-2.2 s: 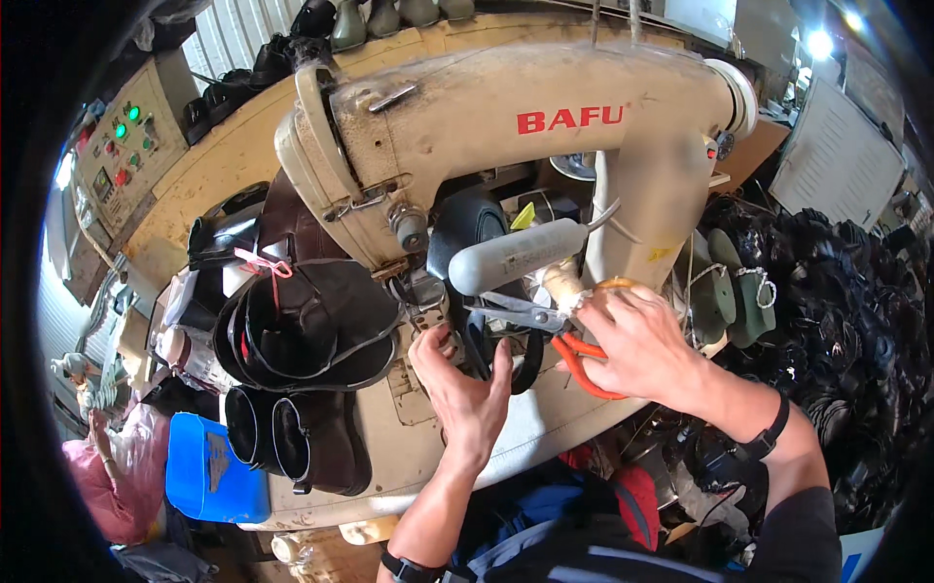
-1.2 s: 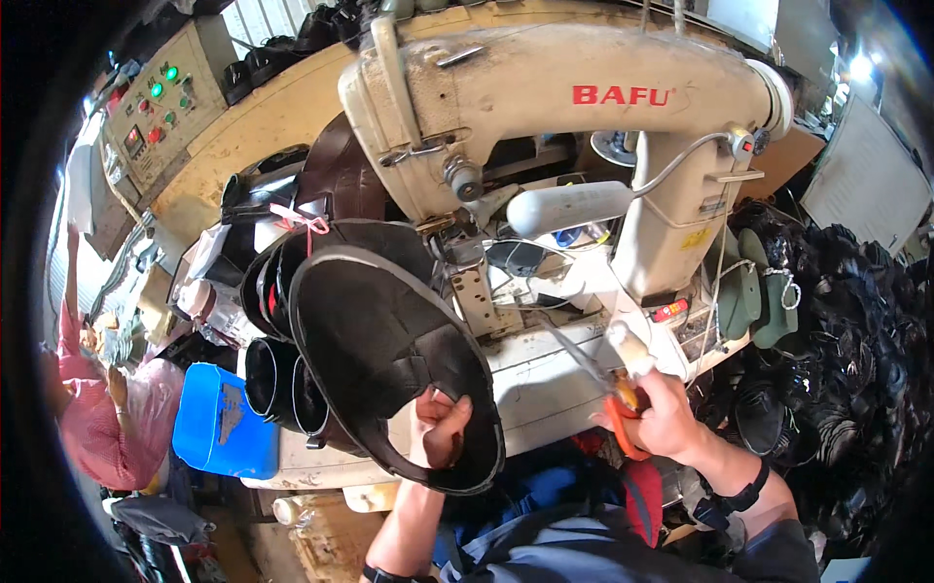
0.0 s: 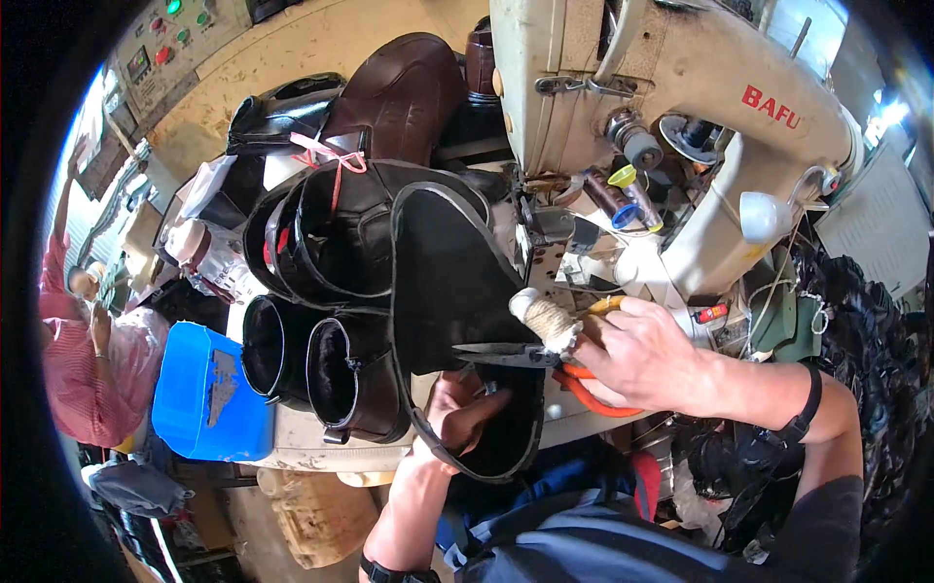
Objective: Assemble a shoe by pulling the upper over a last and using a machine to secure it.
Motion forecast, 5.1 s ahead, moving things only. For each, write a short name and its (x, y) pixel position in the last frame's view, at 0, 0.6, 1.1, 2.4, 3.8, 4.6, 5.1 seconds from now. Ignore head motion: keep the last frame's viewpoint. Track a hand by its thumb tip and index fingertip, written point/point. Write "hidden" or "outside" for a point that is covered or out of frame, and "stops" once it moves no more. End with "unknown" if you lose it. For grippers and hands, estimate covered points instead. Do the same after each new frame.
orange-handled scissors: (552, 357) (571, 377) (544, 392) (530, 445) (641, 445) (626, 486) (520, 383)
black leather shoe upper: (460, 321) (484, 450) (491, 513) (493, 504) (487, 510) (523, 490) (283, 581)
left hand: (507, 401)/(497, 349) (505, 533)/(519, 462) (492, 582)/(523, 524) outside/(513, 477) (480, 529)/(488, 499) (472, 543)/(454, 500) outside/(320, 581)
right hand: (590, 364)/(575, 339) (638, 381)/(650, 362) (550, 457)/(587, 422) (572, 445)/(575, 437) (688, 418)/(671, 403) (661, 493)/(672, 459) (534, 413)/(547, 369)

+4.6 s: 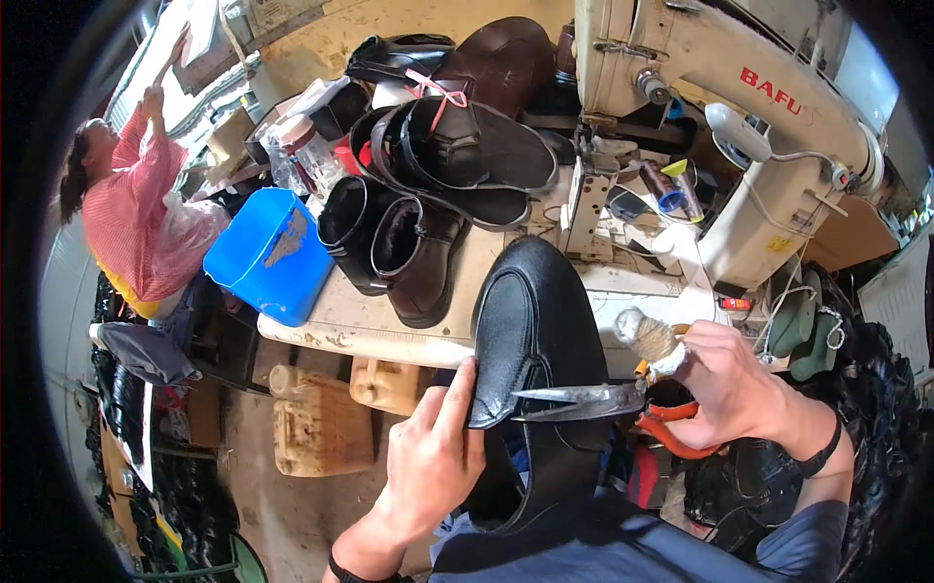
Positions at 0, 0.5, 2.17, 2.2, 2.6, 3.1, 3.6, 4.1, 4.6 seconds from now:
orange-handled scissors: (628, 398) (551, 308) hidden hidden hidden hidden hidden hidden hidden
black leather shoe upper: (533, 372) (261, 433) (109, 477) (109, 484) (190, 576) hidden hidden hidden hidden
left hand: (467, 423)/(468, 357) (307, 469)/(298, 443) unknown
right hand: (659, 418)/(675, 377) (557, 336)/(578, 301) (105, 424)/(120, 413) (105, 431)/(119, 420) (179, 506)/(183, 496) (231, 533)/(232, 526) (216, 572)/(217, 564) (239, 564)/(237, 558) (218, 575)/(213, 563)

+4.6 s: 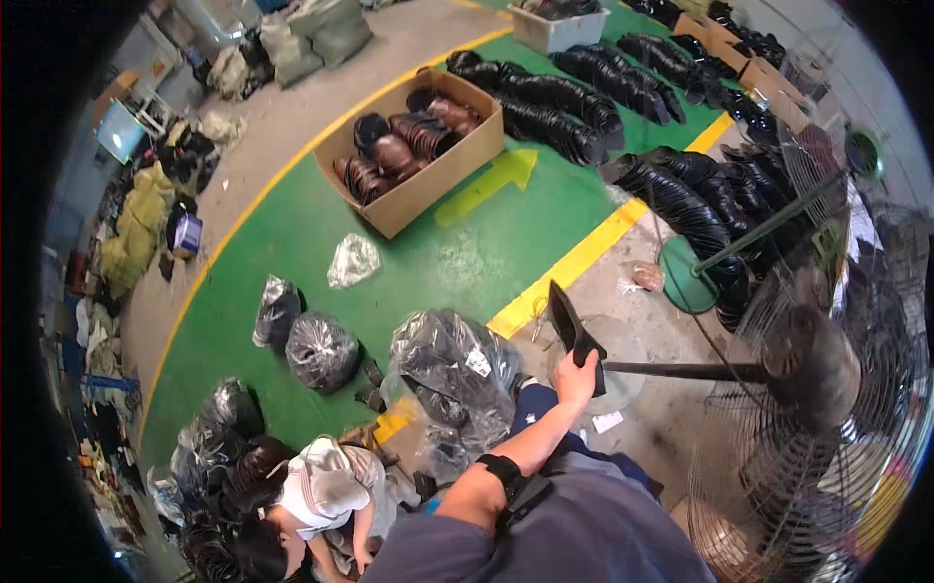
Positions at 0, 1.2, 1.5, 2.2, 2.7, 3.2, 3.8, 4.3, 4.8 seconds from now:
black leather shoe upper: (575, 335) (194, 212) (154, 238) (117, 329) (111, 372) (116, 425) (123, 452) (134, 495) (163, 559)
left hand: (594, 352)/(586, 351) (197, 209)/(202, 209) (154, 236)/(157, 234) (114, 319)/(118, 318) (104, 365)/(106, 364) (147, 451)/(148, 448) (144, 488)/(147, 491) (151, 528)/(154, 530) (168, 554)/(171, 555)
right hand: (746, 477)/(752, 473) (210, 188)/(202, 190) (169, 211)/(162, 211) (119, 315)/(121, 323) (112, 357)/(115, 357) (113, 416)/(114, 415) (123, 455)/(123, 452) (133, 495)/(132, 492) (161, 557)/(161, 557)

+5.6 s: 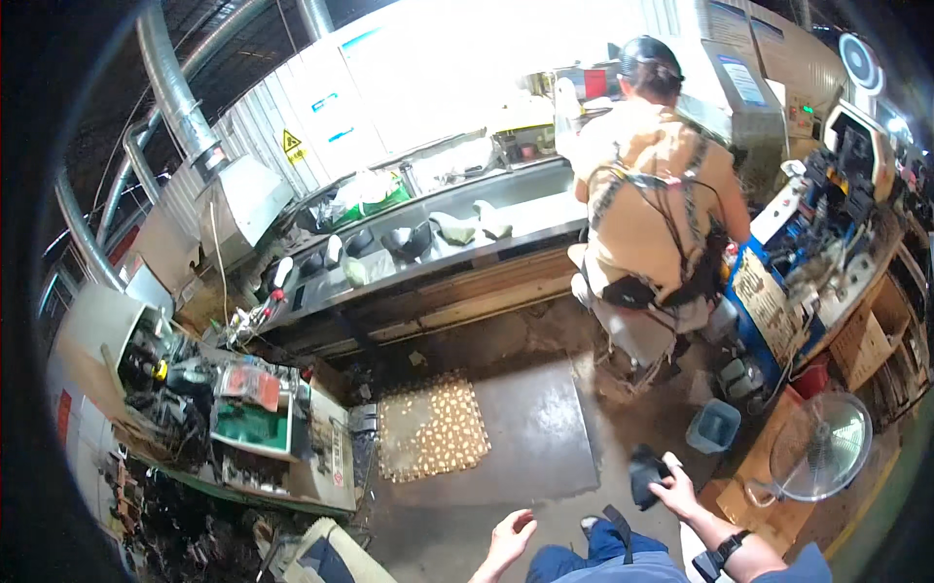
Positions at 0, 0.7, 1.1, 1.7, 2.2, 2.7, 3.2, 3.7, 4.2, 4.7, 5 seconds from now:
black leather shoe upper: (648, 475) (555, 267) (540, 219) (412, 222) (343, 273) (316, 286) (335, 314) (349, 322) (346, 323) (295, 336) (258, 377)
green shoe last: (493, 220) (475, 204) (477, 215) (318, 254) (314, 256) (311, 257) (311, 257) (315, 279) (314, 285) (260, 304) (231, 334)
left hand: (535, 520)/(529, 510) (498, 239)/(490, 236) (491, 231)/(488, 239) (324, 274)/(326, 272) (299, 257)/(307, 260) (287, 256)/(289, 252) (300, 274)/(313, 276) (324, 282)/(326, 288) (321, 284)/(320, 289) (246, 301)/(246, 308) (196, 374)/(182, 392)
right hand: (655, 488)/(672, 458) (534, 286)/(533, 267) (519, 232)/(526, 230) (395, 227)/(401, 216) (332, 237)/(335, 242) (321, 254)/(319, 260) (317, 297)/(316, 289) (321, 308)/(330, 285) (324, 308)/(334, 288) (268, 302)/(273, 301) (226, 333)/(231, 337)

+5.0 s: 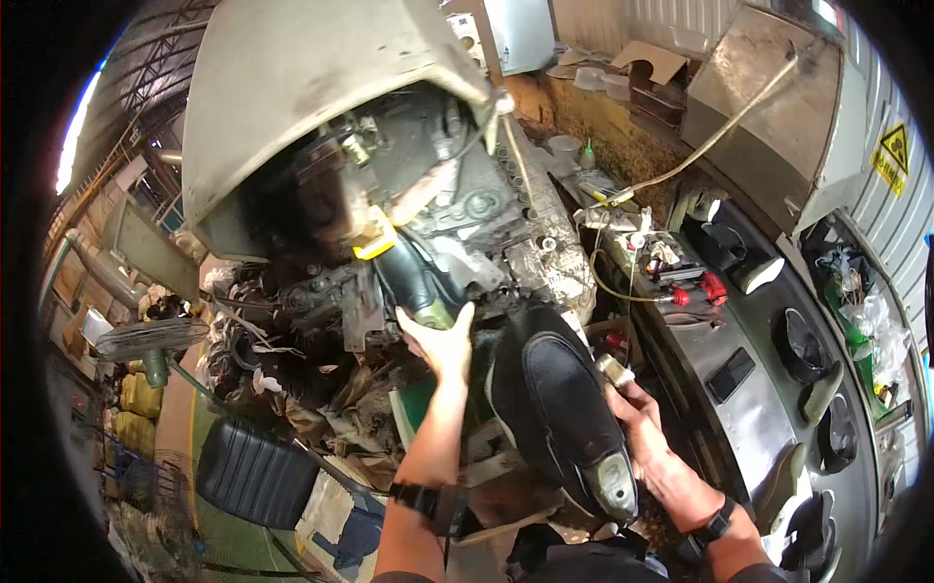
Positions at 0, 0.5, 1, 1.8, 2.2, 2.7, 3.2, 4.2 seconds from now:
black leather shoe upper: (562, 408) (483, 369) (466, 348) (474, 375) (478, 385) (477, 383) (470, 373) (453, 340)
green shoe last: (613, 484) (500, 430) (460, 390) (467, 403) (472, 405) (477, 415) (491, 438) (472, 398)
left hand: (461, 310)/(395, 309) (426, 410)/(412, 382) (411, 348)/(430, 338) (415, 352)/(432, 348) (419, 350)/(434, 350) (423, 368)/(438, 374) (471, 483)/(470, 472) (420, 349)/(438, 345)
right hand: (609, 392)/(605, 380) (493, 346)/(510, 343) (474, 323)/(475, 316) (473, 324)/(475, 320) (474, 314)/(484, 310) (507, 334)/(521, 330) (568, 370)/(604, 347) (475, 324)/(490, 321)

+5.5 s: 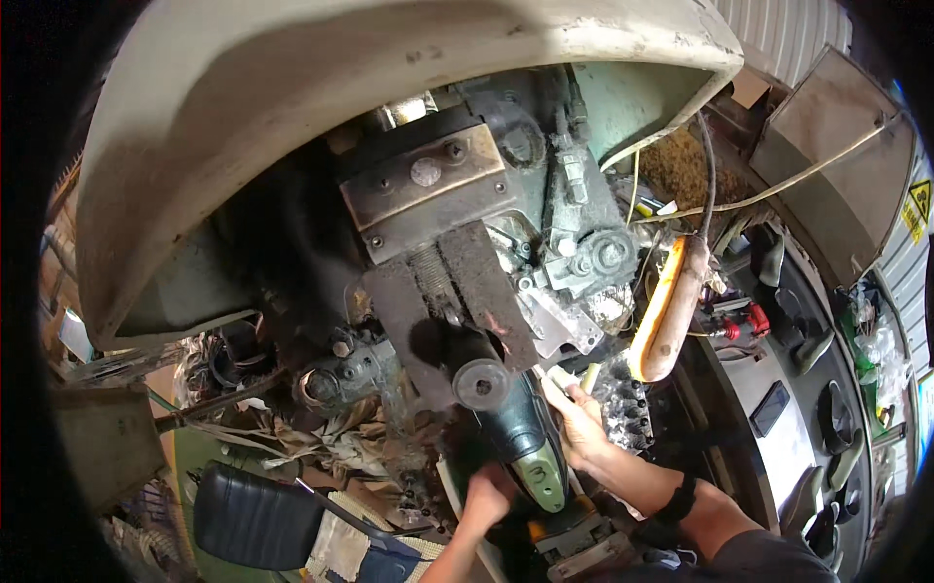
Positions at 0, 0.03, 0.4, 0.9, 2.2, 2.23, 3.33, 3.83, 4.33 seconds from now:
black leather shoe upper: (517, 430) (524, 426) (504, 410) (504, 410) hidden hidden hidden hidden hidden
green shoe last: hidden hidden hidden hidden hidden hidden (835, 532) (803, 509) (803, 509)
green shoe last: hidden hidden hidden hidden (823, 525) (822, 520) (861, 498) (776, 477) (818, 445)
black leather shoe upper: hidden hidden hidden hidden (822, 547) (822, 547) (822, 547) (823, 543) (797, 487)
left hand: (517, 484)/(508, 473) (535, 502)/(516, 488) (521, 533)/(524, 512) outside/(324, 561) (795, 569)/(797, 554) (793, 573)/(795, 559) (850, 539)/(848, 509) (781, 481)/(775, 449) (821, 437)/(810, 457)
right hand: (551, 384)/(552, 374) (553, 384)/(554, 374) (630, 382)/(641, 368) (624, 380)/(642, 356) unknown

